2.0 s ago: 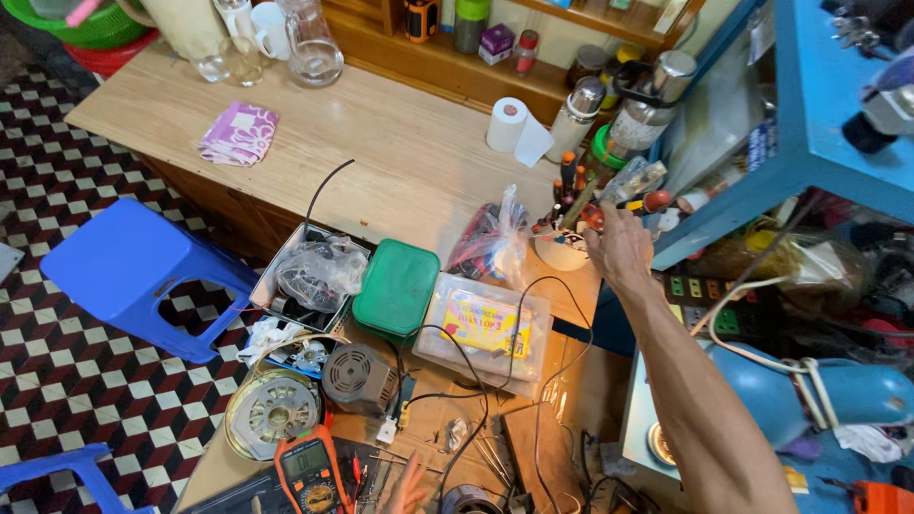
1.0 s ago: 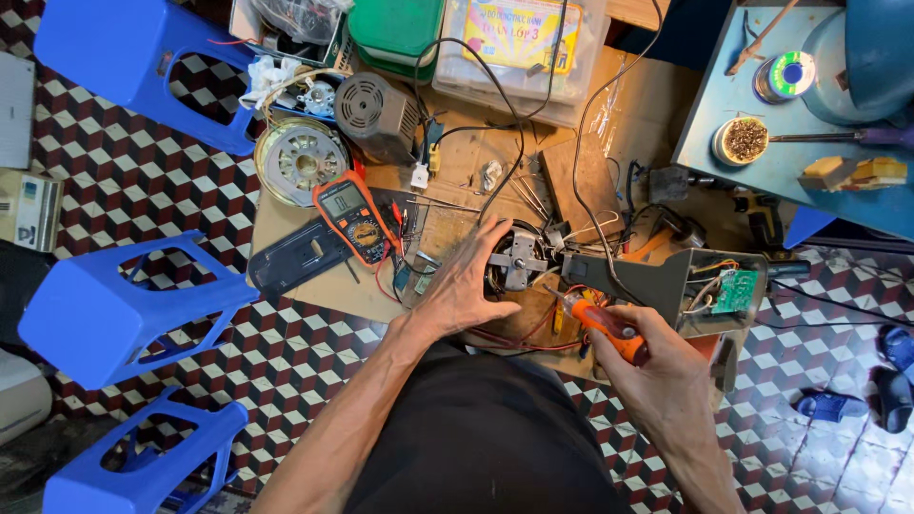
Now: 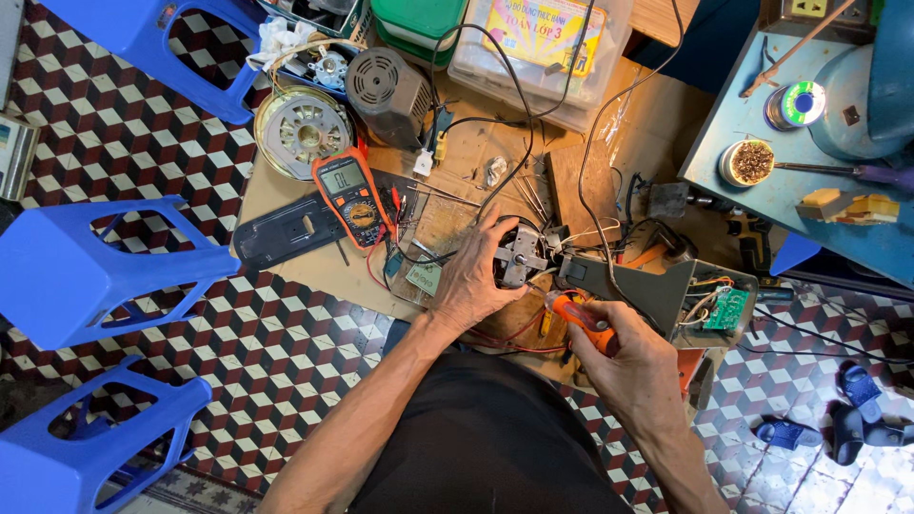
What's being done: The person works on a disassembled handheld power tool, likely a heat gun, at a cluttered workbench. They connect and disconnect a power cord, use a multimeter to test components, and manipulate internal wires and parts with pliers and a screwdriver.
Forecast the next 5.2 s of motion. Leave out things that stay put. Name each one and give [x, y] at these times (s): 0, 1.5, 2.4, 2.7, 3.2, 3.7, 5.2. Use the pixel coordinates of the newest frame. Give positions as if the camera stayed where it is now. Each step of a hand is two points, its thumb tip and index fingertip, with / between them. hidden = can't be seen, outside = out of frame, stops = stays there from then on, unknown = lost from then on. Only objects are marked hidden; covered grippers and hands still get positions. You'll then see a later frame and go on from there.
orange-handled pliers: [577, 316] [560, 291] [557, 283] [553, 286] [561, 306] stops
electric motor with metal bracket: [517, 254] [498, 255] [484, 251] [488, 255] [496, 268] [502, 272] [508, 268]
gray plastic stand housing with circuit board: [671, 300] [682, 282] [680, 281] [673, 293] [674, 314] [675, 319] [687, 312]
left hand: [528, 291]/[513, 219] [539, 284]/[522, 209] [540, 273]/[527, 201] [538, 278]/[529, 205] [541, 292]/[537, 223] [540, 300]/[534, 229] [538, 297]/[545, 231]
right hand: [572, 330]/[584, 309] [560, 307]/[569, 287] [565, 297]/[554, 273] [563, 307]/[561, 287] [566, 330]/[568, 297] [561, 343]/[565, 317] [560, 342]/[567, 317]

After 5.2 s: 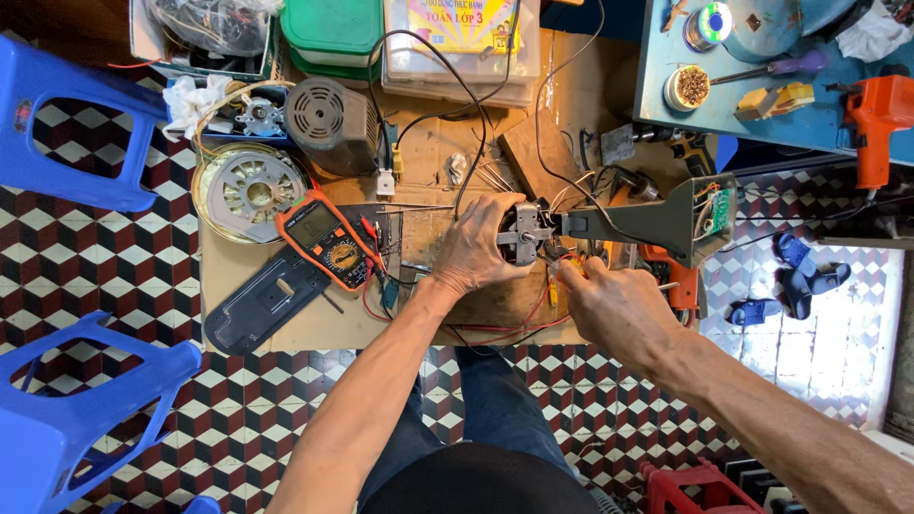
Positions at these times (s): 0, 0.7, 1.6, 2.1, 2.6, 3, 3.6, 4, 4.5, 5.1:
orange-handled pliers: [560, 263] [561, 272] [572, 285] [570, 279] [573, 284] [531, 251] [533, 226] [528, 229] [539, 224] [541, 221]
electric motor with metal bracket: [524, 233] [525, 242] [523, 244] [521, 243] [504, 238] [509, 239] [516, 237] [521, 240] [527, 240] [533, 242]
gray plastic stand housing with circuit board: [674, 221] [673, 229] [670, 225] [666, 221] [658, 227] [656, 225] [669, 216] [674, 219] [681, 214] [685, 194]
left hand: [530, 262]/[518, 198] [534, 269]/[519, 204] [534, 272]/[519, 206] [535, 271]/[518, 203] [513, 278]/[495, 202] [518, 279]/[504, 206] [524, 277]/[509, 203] [515, 273]/[503, 202] [529, 276]/[518, 204] [547, 285]/[520, 203]
right hand: [570, 293]/[566, 269] [576, 300]/[561, 268] [569, 293]/[576, 273] [567, 291]/[575, 271] [566, 297]/[575, 275] [522, 262]/[535, 236] [542, 249]/[527, 219] [559, 254]/[526, 217] [561, 256]/[530, 213] [556, 242]/[529, 211]

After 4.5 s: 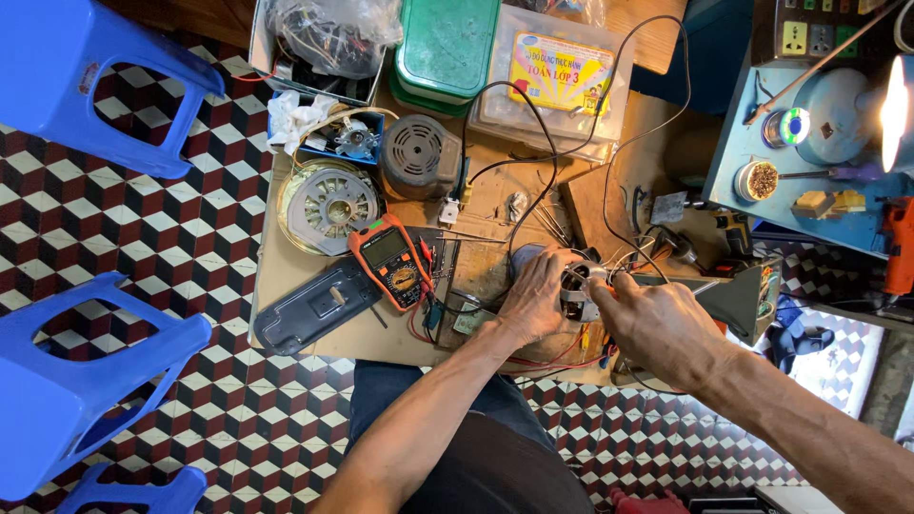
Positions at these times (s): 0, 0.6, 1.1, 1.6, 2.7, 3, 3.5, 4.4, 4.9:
orange-handled pliers: [603, 287] [605, 283] [610, 286] [615, 289] [630, 296] [627, 294] [622, 297] [612, 297] [617, 304]
electric motor with metal bracket: [578, 291] [583, 294] [585, 296] [586, 299] [565, 290] [561, 293] [560, 295] [573, 299] [579, 306]
gray plastic stand housing with circuit board: [735, 300] [743, 283] [743, 282] [736, 285] [712, 282] [709, 283] [708, 286] [724, 291] [727, 294]
left hand: [573, 325]/[577, 256] [588, 335]/[579, 255] [592, 340]/[578, 258] [580, 335]/[578, 259] [578, 330]/[565, 253] [575, 334]/[562, 258] [574, 338]/[561, 261] [590, 327]/[577, 264] [594, 337]/[581, 271]
right hand: [620, 322]/[595, 275] [617, 308]/[593, 271] [605, 305]/[595, 281] [604, 301]/[607, 280] [625, 305]/[629, 286] [623, 303]/[627, 286] [618, 306]/[621, 286] [636, 339]/[624, 299] [627, 318]/[618, 295]

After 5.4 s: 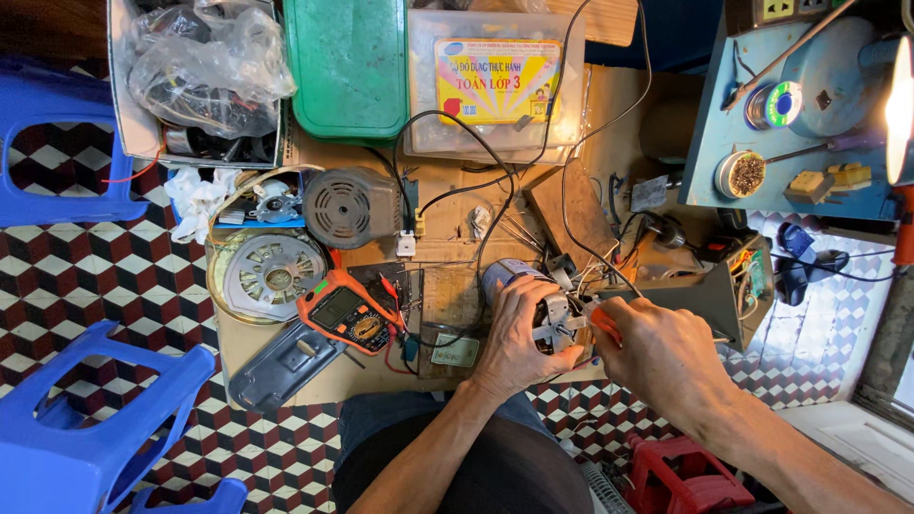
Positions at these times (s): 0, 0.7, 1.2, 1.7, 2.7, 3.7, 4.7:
orange-handled pliers: [603, 323] [618, 323] [578, 363] [575, 361] [558, 361] [563, 369] [573, 367]
electric motor with metal bracket: [556, 323] [545, 306] [542, 297] [544, 292] [547, 302] [549, 301] [555, 314]
gray plastic stand housing with circuit board: [717, 300] [697, 282] [687, 274] [683, 256] [690, 270] [694, 270] [702, 287]
left hand: [577, 353]/[554, 286] [558, 341]/[542, 268] [534, 337]/[534, 263] [544, 332]/[537, 256] [545, 345]/[536, 269] [542, 340]/[538, 270] [570, 345]/[544, 276]
right hand: [604, 332]/[603, 312] [612, 347]/[622, 322] [573, 378]/[582, 348] [569, 375]/[579, 342] [557, 376]/[567, 359] [566, 386]/[567, 361] [571, 384]/[575, 360]

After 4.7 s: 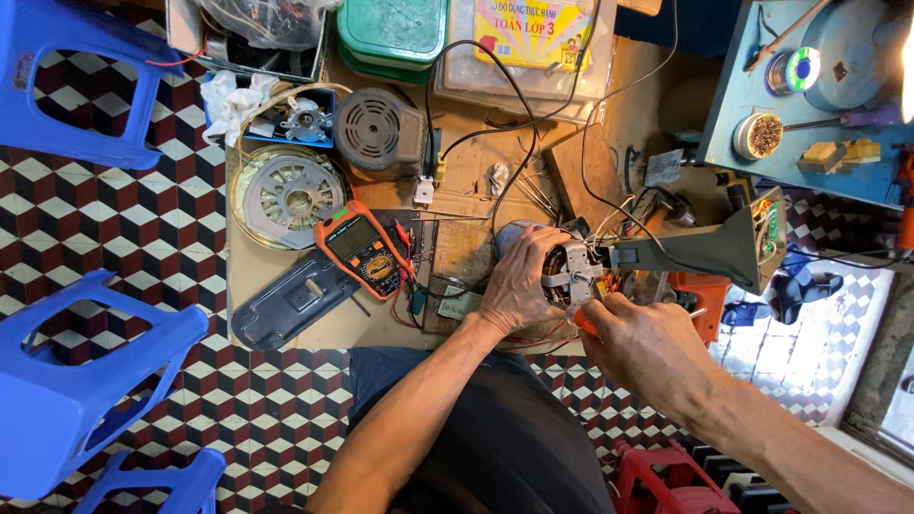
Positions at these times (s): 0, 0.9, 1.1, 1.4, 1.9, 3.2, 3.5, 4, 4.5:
orange-handled pliers: [586, 320] [593, 335] [595, 334] [588, 328] [638, 319] hidden hidden hidden hidden
electric motor with metal bracket: [568, 274] [568, 287] [567, 286] [564, 277] [550, 252] [518, 223] [509, 218] [519, 241] [519, 236]
gray plastic stand housing with circuit board: [717, 247] [721, 258] [723, 255] [718, 249] [701, 224] [659, 243] [627, 248] [620, 251] [639, 255]
left hand: [581, 307]/[562, 234] [579, 301]/[565, 242] [579, 303]/[564, 243] [568, 301]/[564, 241] [572, 296]/[556, 227] [565, 240]/[520, 183] [543, 235]/[506, 179] [508, 297]/[484, 272] [533, 280]/[510, 273]
right hand: [582, 336]/[588, 314] [585, 341]/[597, 327] [584, 339]/[597, 326] [575, 333]/[592, 324] [636, 332]/[641, 322] [643, 252]/[615, 239] [608, 254]/[584, 244] [603, 258]/[576, 248] [569, 309]/[566, 274]

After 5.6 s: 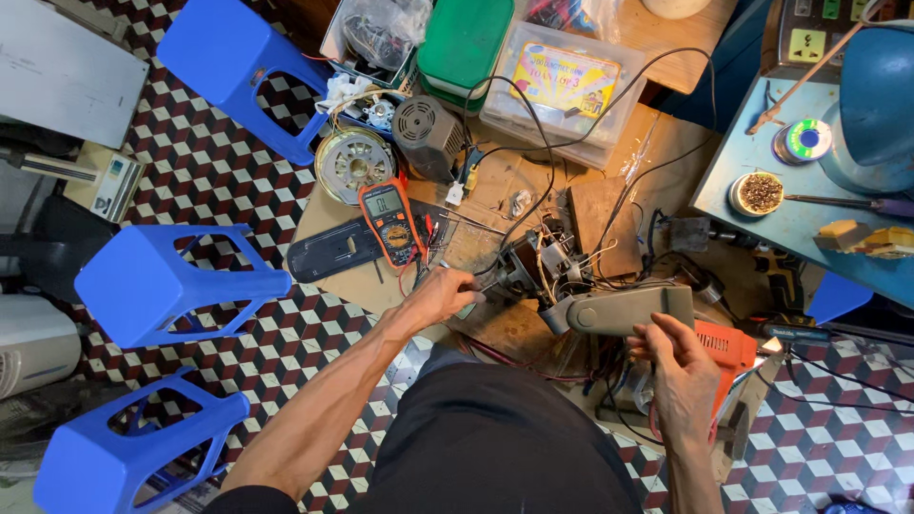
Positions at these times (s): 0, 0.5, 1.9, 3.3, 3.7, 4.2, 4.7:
left hand: [482, 299]/[474, 290] [481, 299]/[475, 298] [477, 300]/[471, 295] [495, 293]/[484, 295] [493, 289]/[481, 298] [503, 318]/[477, 270] [493, 293]/[476, 297]
right hand: [655, 327]/[653, 311] [600, 341]/[595, 331] [598, 336]/[595, 334] stops

